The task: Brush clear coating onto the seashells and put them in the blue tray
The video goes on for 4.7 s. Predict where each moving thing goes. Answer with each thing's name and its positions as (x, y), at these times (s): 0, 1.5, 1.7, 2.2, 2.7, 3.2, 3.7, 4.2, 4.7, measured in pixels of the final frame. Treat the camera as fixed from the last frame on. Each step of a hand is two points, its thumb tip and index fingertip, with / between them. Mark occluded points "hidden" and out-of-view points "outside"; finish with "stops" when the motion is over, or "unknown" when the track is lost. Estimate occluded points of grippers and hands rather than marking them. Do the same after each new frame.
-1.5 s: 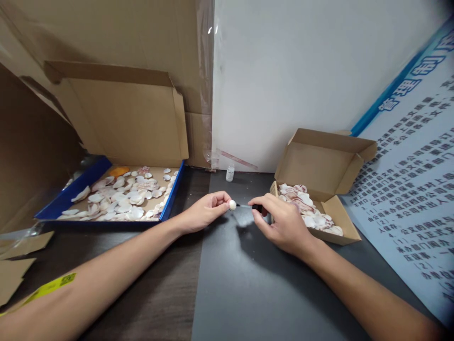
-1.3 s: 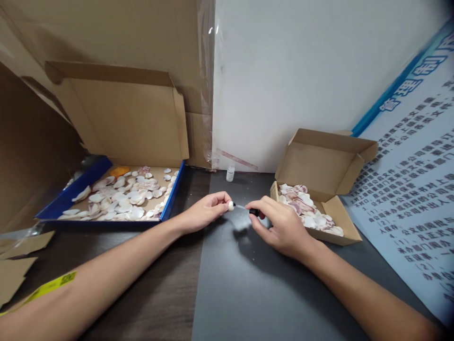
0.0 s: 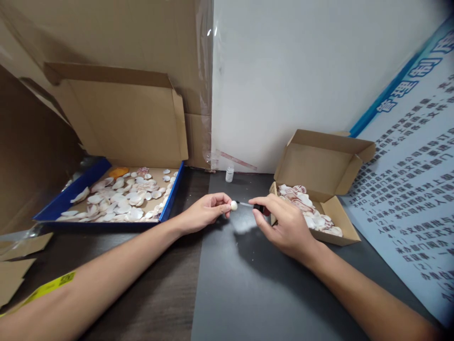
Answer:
right hand: (255, 211)/(249, 206) (254, 215)/(252, 211) (255, 215)/(253, 211) (255, 214)/(253, 211) (254, 215)/(252, 212) (254, 216)/(253, 213) (254, 214)/(251, 211) (253, 217)/(249, 215) (253, 217)/(250, 216)

